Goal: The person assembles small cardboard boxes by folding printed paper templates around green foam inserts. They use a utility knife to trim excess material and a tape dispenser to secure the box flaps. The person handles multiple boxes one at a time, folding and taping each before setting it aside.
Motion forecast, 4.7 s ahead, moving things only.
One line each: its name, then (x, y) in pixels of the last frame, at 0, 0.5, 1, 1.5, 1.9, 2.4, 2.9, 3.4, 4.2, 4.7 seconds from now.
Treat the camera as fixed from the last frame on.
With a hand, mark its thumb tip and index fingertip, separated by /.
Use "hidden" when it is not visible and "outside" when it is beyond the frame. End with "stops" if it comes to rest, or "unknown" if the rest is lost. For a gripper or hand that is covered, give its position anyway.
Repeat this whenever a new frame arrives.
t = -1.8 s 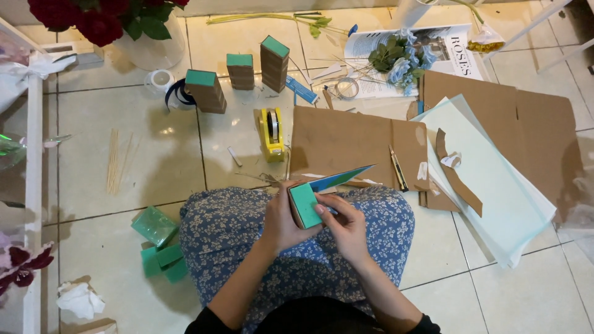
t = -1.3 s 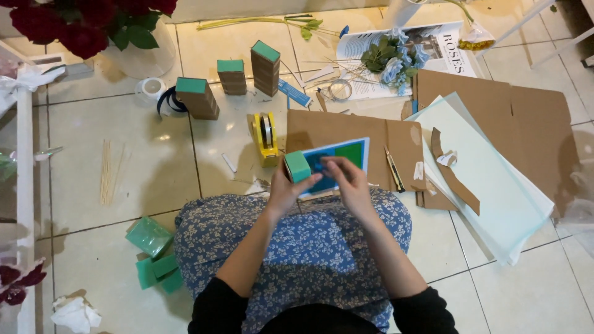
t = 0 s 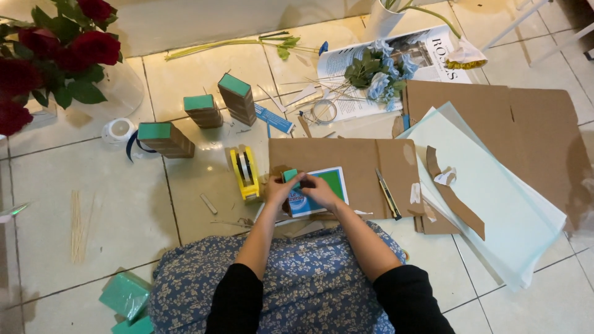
utility knife: (388, 196) (388, 196) (388, 196) (388, 196) (387, 194) (358, 175) (308, 191) (305, 192) stops
right hand: (301, 190)/(295, 181) (301, 193)/(294, 184) (300, 192)/(294, 186) (301, 197)/(297, 183) (387, 197)/(401, 193) (355, 195)/(360, 193) (312, 213)/(313, 195) (309, 216)/(310, 196) (310, 214)/(311, 198) (309, 217)/(311, 202)

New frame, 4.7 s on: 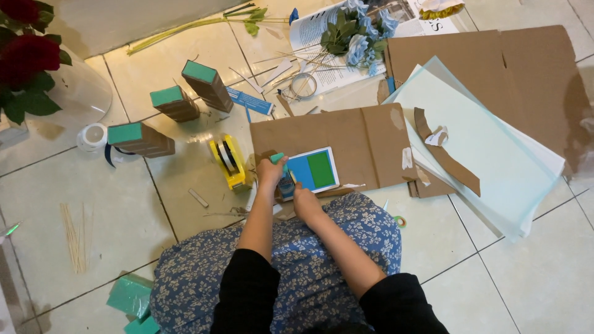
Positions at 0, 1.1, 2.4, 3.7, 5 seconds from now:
utility knife: (293, 179) (297, 192) (299, 208) (366, 146) hidden
left hand: (287, 157)/(273, 165) (289, 158)/(275, 165) (287, 158)/(275, 166) (286, 159)/(274, 166) (245, 172)/(254, 164)
right hand: (300, 200)/(300, 185) (302, 208)/(303, 196) (308, 227)/(309, 215) (352, 168)/(361, 151) (365, 155)/(365, 157)

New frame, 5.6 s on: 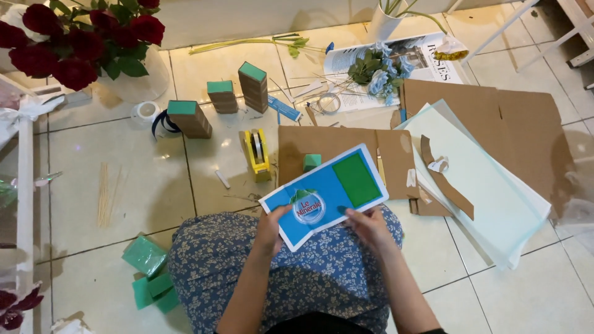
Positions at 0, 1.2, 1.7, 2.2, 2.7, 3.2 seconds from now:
blue and green printed cardboard piece: (324, 197) (336, 204) (331, 198) (325, 196) (322, 200) (336, 198)
left hand: (295, 205)/(285, 195) (306, 219)/(307, 205) (304, 212)/(304, 202) (295, 210)/(297, 205) (292, 207)/(297, 203) (270, 212)/(291, 200)
right hand: (343, 211)/(348, 195) (337, 212)/(335, 203) (354, 210)/(351, 198) (346, 200)/(340, 194) (344, 203)/(341, 203) (324, 223)/(337, 202)

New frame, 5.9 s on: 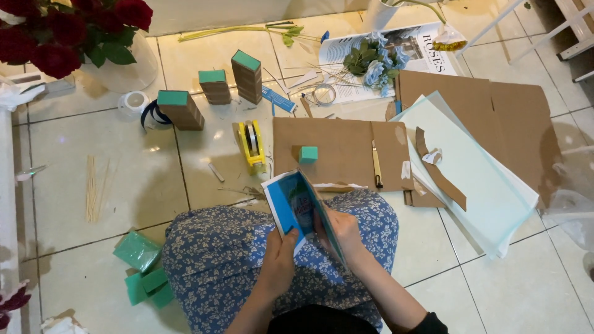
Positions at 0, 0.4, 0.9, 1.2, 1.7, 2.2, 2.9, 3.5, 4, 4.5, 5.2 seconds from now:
green foam block: (308, 154) (308, 154) (308, 154) (308, 154) (308, 154) (307, 152) (337, 224) (333, 223) (321, 221) (321, 234) (303, 271)
blue and green printed cardboard piece: (306, 215) (303, 215) (314, 194) (313, 185) (235, 183) (231, 189) (259, 211) (300, 228) (305, 238) (287, 223) (299, 221)
left hand: (296, 229)/(305, 230) (301, 229)/(310, 240) (278, 240)/(278, 224) (286, 222)/(283, 202) (209, 222)/(204, 200) (211, 227)/(188, 189) (235, 243)/(224, 205) (276, 265)/(272, 224) (272, 263)/(278, 221) (270, 256)/(265, 218) (300, 300)/(288, 229)
right hand: (315, 219)/(314, 217) (299, 238)/(309, 196) (321, 205)/(311, 222) (325, 197)/(313, 208) (317, 191)/(310, 178) (314, 160)/(315, 157) (332, 243)/(341, 216) (346, 230)/(318, 225) (340, 224)/(324, 232) (324, 253)/(335, 230) (309, 290)/(323, 244)

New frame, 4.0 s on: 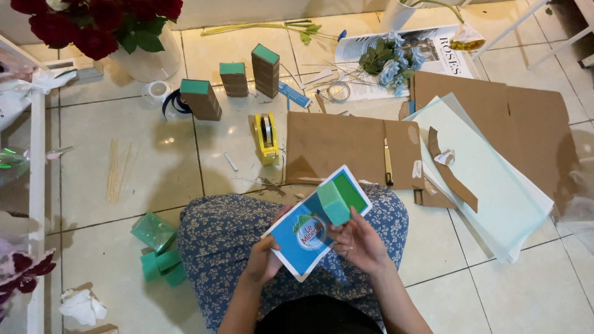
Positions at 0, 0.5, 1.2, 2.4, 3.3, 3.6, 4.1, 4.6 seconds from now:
green foam block: (333, 203) (333, 214) (316, 246) (316, 243) (305, 235) (289, 219) (291, 204) (283, 189)
blue and green printed cardboard piece: (316, 224) (300, 205) (312, 202) (332, 212) (337, 223) (326, 222) (318, 221) (315, 206)
left hand: (283, 245)/(290, 206) (283, 235)/(279, 200) (311, 274)/(301, 210) (316, 274)/(316, 215) (324, 260)/(310, 216) (302, 230)/(293, 205) (313, 216)/(291, 196) (295, 187)/(286, 180)
right hand: (351, 211)/(335, 217) (335, 237)/(346, 215) (319, 271)/(334, 229) (324, 267)/(325, 240) (342, 263)/(320, 243) (331, 245)/(340, 219) (331, 239)/(325, 227) (323, 244)/(323, 215)

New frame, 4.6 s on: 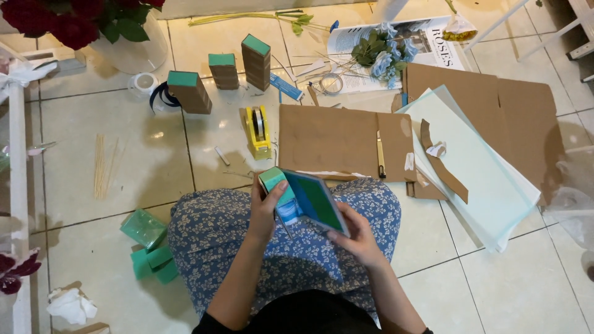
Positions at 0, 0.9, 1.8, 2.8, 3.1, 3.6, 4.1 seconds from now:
green foam block: (276, 185) (284, 189) (285, 199) (282, 196) (284, 199) (294, 208) (281, 195)
blue and green printed cardboard piece: (308, 201) (313, 209) (315, 215) (317, 205) (314, 216) (320, 238) (307, 223)
left hand: (288, 182)/(279, 175) (294, 184)/(288, 179) (301, 204)/(284, 182) (287, 193)/(289, 184) (294, 202)/(289, 187) (315, 222)/(284, 182) (289, 196)/(281, 184)
right hand: (316, 239)/(316, 210) (303, 222)/(297, 223) (309, 225)/(306, 222) (310, 220)/(314, 209) (311, 229)/(311, 210) (298, 245)/(296, 232) (289, 249)/(306, 210)

